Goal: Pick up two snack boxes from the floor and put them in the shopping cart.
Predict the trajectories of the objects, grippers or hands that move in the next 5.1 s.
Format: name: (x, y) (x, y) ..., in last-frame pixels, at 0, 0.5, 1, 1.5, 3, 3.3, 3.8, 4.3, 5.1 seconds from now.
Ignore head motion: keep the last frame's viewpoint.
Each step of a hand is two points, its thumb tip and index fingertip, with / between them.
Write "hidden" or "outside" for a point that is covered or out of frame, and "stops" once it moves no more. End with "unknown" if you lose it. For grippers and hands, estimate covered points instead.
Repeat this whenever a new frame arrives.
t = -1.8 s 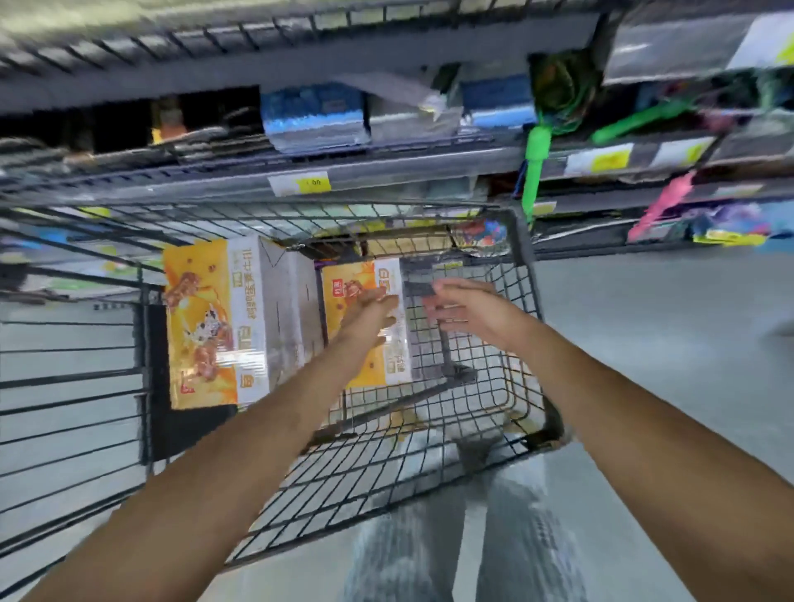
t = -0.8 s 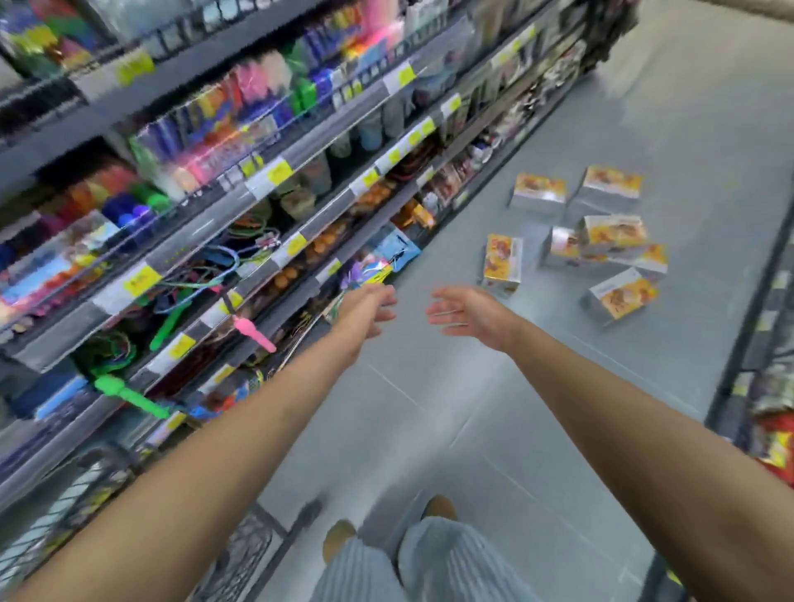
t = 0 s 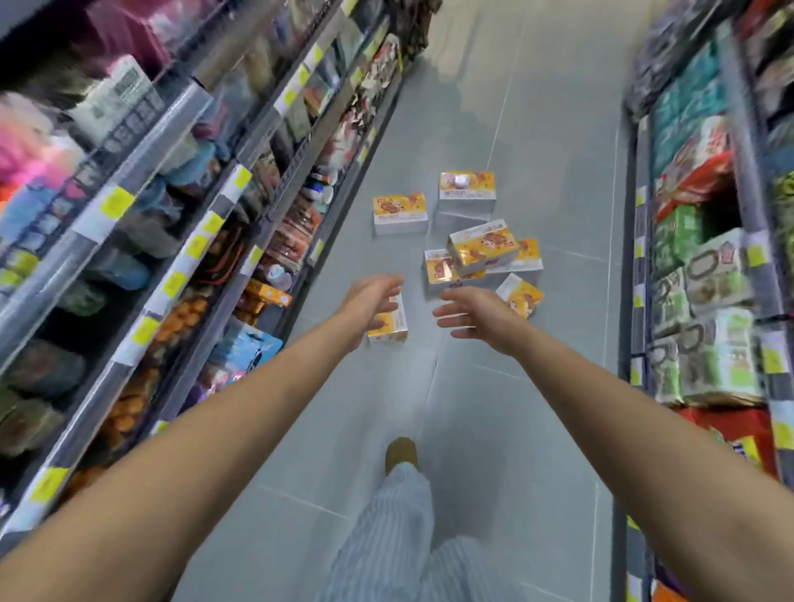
yellow and white snack box: (484, 246) (484, 246) (484, 246) (484, 246) (508, 196) (501, 171) (423, 192) (297, 428) outside
left hand: (402, 276)/(406, 278) (527, 154)/(525, 162) (527, 144)/(516, 156) (512, 201)/(493, 202) (499, 184)/(492, 192) (491, 160)/(480, 173) (426, 187)/(413, 207) (308, 521)/(307, 490) unknown
right hand: (445, 293)/(438, 296) (545, 183)/(538, 190) (549, 173)/(544, 176) (509, 215)/(506, 223) (524, 174)/(526, 186) (524, 145)/(521, 158) (447, 155)/(438, 160) (313, 407)/(295, 399) outside

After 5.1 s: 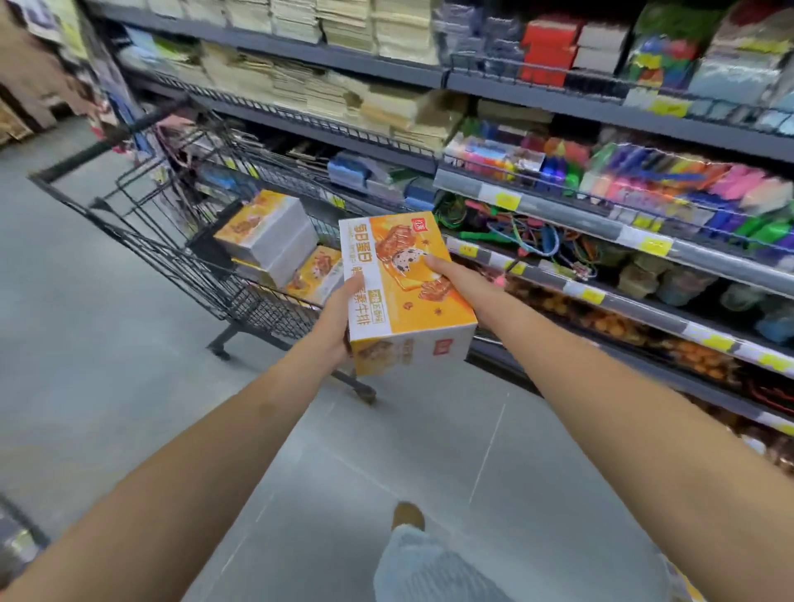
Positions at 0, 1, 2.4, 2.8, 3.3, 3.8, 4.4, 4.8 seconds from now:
yellow and white snack box: (404, 285) (320, 253) (313, 272) stops
left hand: (369, 281)/(380, 283) (285, 200)/(285, 227) (322, 218)/(326, 227) (404, 231)/(410, 241) (586, 342)/(584, 353) (791, 471)/(770, 479) outside outside/(788, 574)
right hand: (421, 260)/(421, 271) (313, 214)/(331, 244) (341, 230)/(336, 232) (422, 254)/(414, 250) (621, 394)/(610, 386) outside outside outside

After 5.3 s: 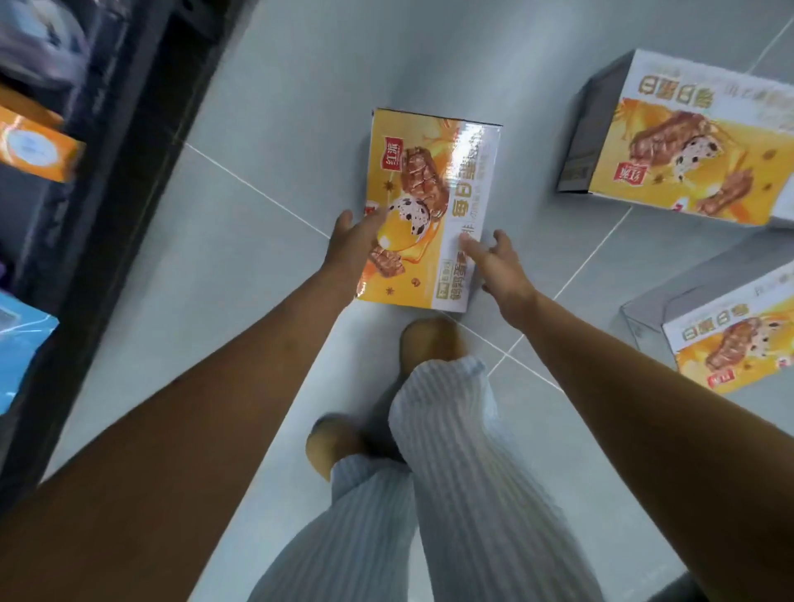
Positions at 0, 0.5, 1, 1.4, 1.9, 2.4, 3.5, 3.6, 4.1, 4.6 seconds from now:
yellow and white snack box: (428, 211) (427, 219) (351, 507) hidden hidden hidden outside outside outside outside
left hand: (389, 210)/(364, 219) (399, 247)/(368, 245) unknown
right hand: (453, 226)/(478, 232) (458, 244)/(473, 240) unknown

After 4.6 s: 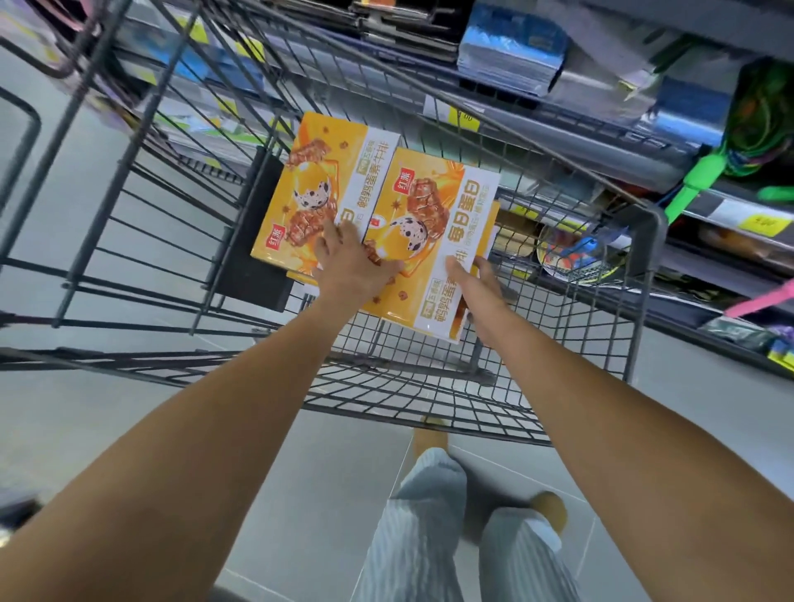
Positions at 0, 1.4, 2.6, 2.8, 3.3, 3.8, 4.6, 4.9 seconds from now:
left hand: (401, 258)/(344, 220) outside outside outside outside outside outside outside
right hand: (447, 259)/(463, 256) outside outside outside outside outside outside outside

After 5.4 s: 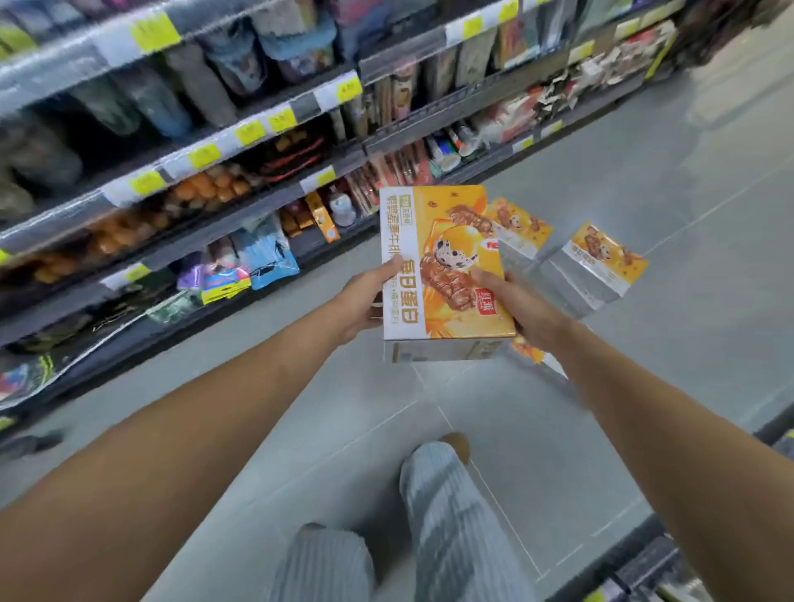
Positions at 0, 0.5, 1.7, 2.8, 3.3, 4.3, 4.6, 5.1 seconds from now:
yellow and white snack box: (444, 269) (20, 398) outside outside outside outside outside outside
left hand: (402, 258)/(412, 284) outside outside outside outside outside outside outside
right hand: (465, 271)/(474, 279) outside/(7, 418) outside outside outside outside outside outside

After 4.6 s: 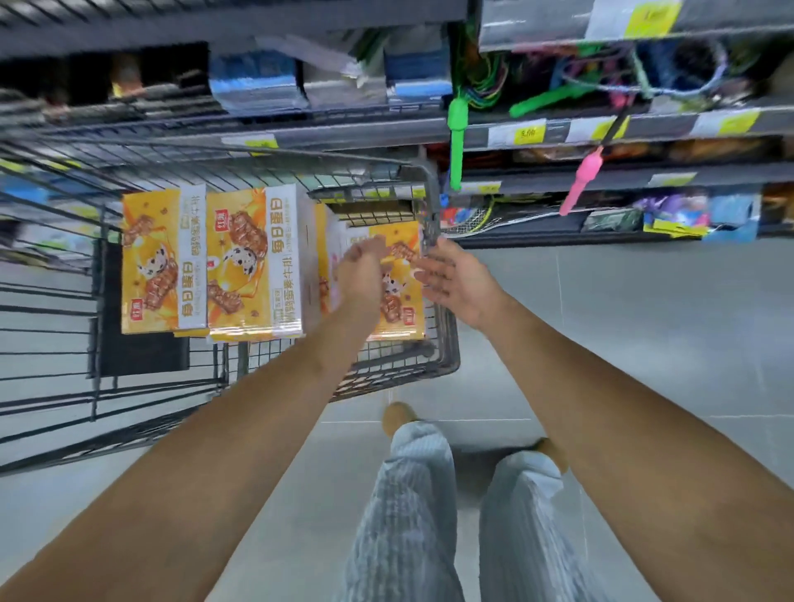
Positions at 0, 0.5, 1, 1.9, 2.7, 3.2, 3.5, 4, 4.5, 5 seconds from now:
left hand: (381, 238)/(388, 240) (766, 226)/(770, 237) outside outside outside outside outside outside outside outside
right hand: (436, 240)/(421, 254) outside/(784, 258) outside outside outside outside outside outside outside outside

